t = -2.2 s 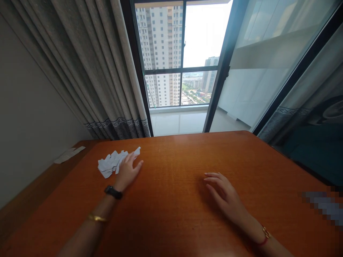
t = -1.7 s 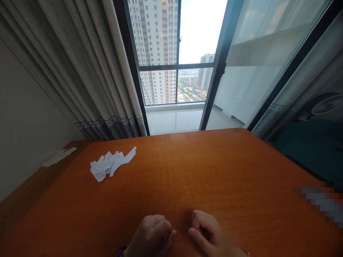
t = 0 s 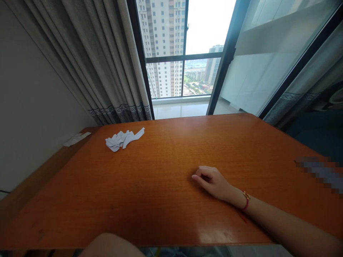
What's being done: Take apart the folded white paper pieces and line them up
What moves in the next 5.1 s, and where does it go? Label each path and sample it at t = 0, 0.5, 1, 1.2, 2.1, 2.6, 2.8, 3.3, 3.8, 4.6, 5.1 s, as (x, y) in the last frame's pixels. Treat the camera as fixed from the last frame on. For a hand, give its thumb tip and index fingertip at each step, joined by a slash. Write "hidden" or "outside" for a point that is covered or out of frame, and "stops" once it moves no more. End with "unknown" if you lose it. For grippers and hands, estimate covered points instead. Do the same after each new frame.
right hand: (193, 176)/(199, 184) (195, 174)/(202, 181) stops

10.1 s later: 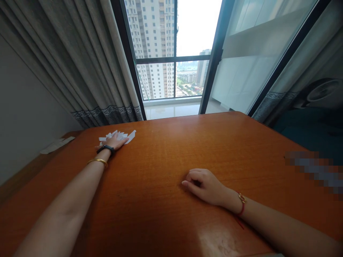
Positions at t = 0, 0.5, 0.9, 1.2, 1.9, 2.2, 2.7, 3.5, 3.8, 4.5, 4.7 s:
pile of folded white paper pieces: (142, 153) (175, 160) (172, 159) (168, 154) (163, 153) (164, 152) (160, 153) stops
boat-shaped folded white paper: hidden hidden hidden hidden hidden (172, 152) (170, 181) stops
boat-shaped folded white paper: hidden hidden hidden hidden hidden hidden (180, 157) (182, 150) (184, 141) (170, 178) (171, 179)
right hand: (184, 183)/(192, 189) (184, 182)/(182, 172) (182, 171)/(179, 161) (184, 159)/(179, 153) (185, 151)/(182, 152) (183, 154)/(179, 153) (182, 160)/(185, 153) (187, 151)/(192, 152) (189, 145)/(195, 147) (178, 171)/(176, 174) (179, 170)/(179, 171)

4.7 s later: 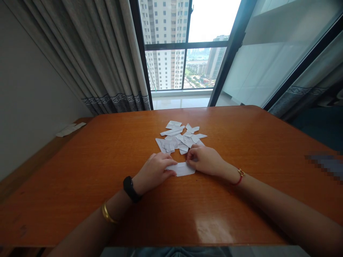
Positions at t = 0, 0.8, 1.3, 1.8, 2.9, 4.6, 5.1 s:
boat-shaped folded white paper: (181, 170) (184, 168) (182, 168) (182, 168) (178, 162) (196, 138) (216, 122)
left hand: (176, 174)/(178, 166) (173, 170)/(177, 166) (166, 156)/(172, 155) (166, 156)/(171, 153) (170, 165)/(174, 160) (177, 159)/(173, 154) (176, 159)/(175, 153)
right hand: (189, 159)/(189, 161) (184, 137)/(182, 135) (193, 151)/(185, 144) (197, 148)/(188, 142) (190, 164)/(184, 160) (200, 134)/(202, 136) (218, 118)/(219, 118)

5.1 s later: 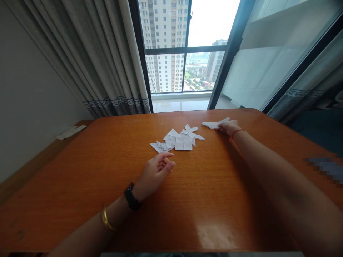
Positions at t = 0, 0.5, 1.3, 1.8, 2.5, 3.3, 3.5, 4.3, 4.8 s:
square folded white paper: (183, 143) (183, 143) (181, 159) (174, 169) (170, 167) (168, 165) (168, 165) (172, 168) (173, 174)
square folded white paper: hidden hidden hidden hidden (174, 148) (169, 163) (169, 163) hidden hidden
square folded white paper: hidden hidden hidden hidden (173, 137) (173, 139) (174, 139) (174, 162) hidden
left hand: (174, 162)/(173, 157) (175, 164)/(174, 159) (178, 166)/(170, 151) (174, 165)/(176, 160) (168, 162)/(174, 156) (165, 158)/(169, 154) (165, 158)/(170, 155) (166, 157)/(177, 157) (171, 157)/(179, 157)

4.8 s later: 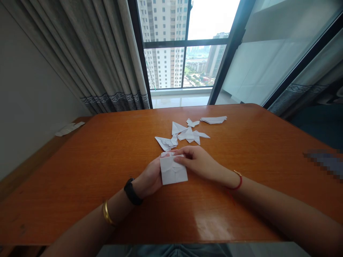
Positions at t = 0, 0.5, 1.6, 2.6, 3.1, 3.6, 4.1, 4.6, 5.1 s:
square folded white paper: (174, 169) (170, 160) (182, 154) (220, 130) (225, 130) stops
butterfly-shaped folded white paper: (192, 123) (192, 123) (192, 123) (192, 123) (191, 122) (195, 128) (178, 146) (153, 147) (165, 153)
left hand: (171, 152)/(180, 152) (174, 156)/(175, 150) (178, 162)/(175, 160) (182, 169)/(179, 166) (181, 166)/(179, 166) (181, 165)/(180, 165) (180, 162)/(178, 153) (155, 148)/(157, 142) (167, 156)/(167, 143)
right hand: (176, 157)/(173, 157) (176, 156)/(178, 153) (188, 151)/(191, 154) (215, 134)/(214, 128) (189, 123)/(194, 121) (192, 128)/(197, 125) (181, 146)/(182, 145) (171, 146)/(169, 142) (177, 149)/(170, 145)

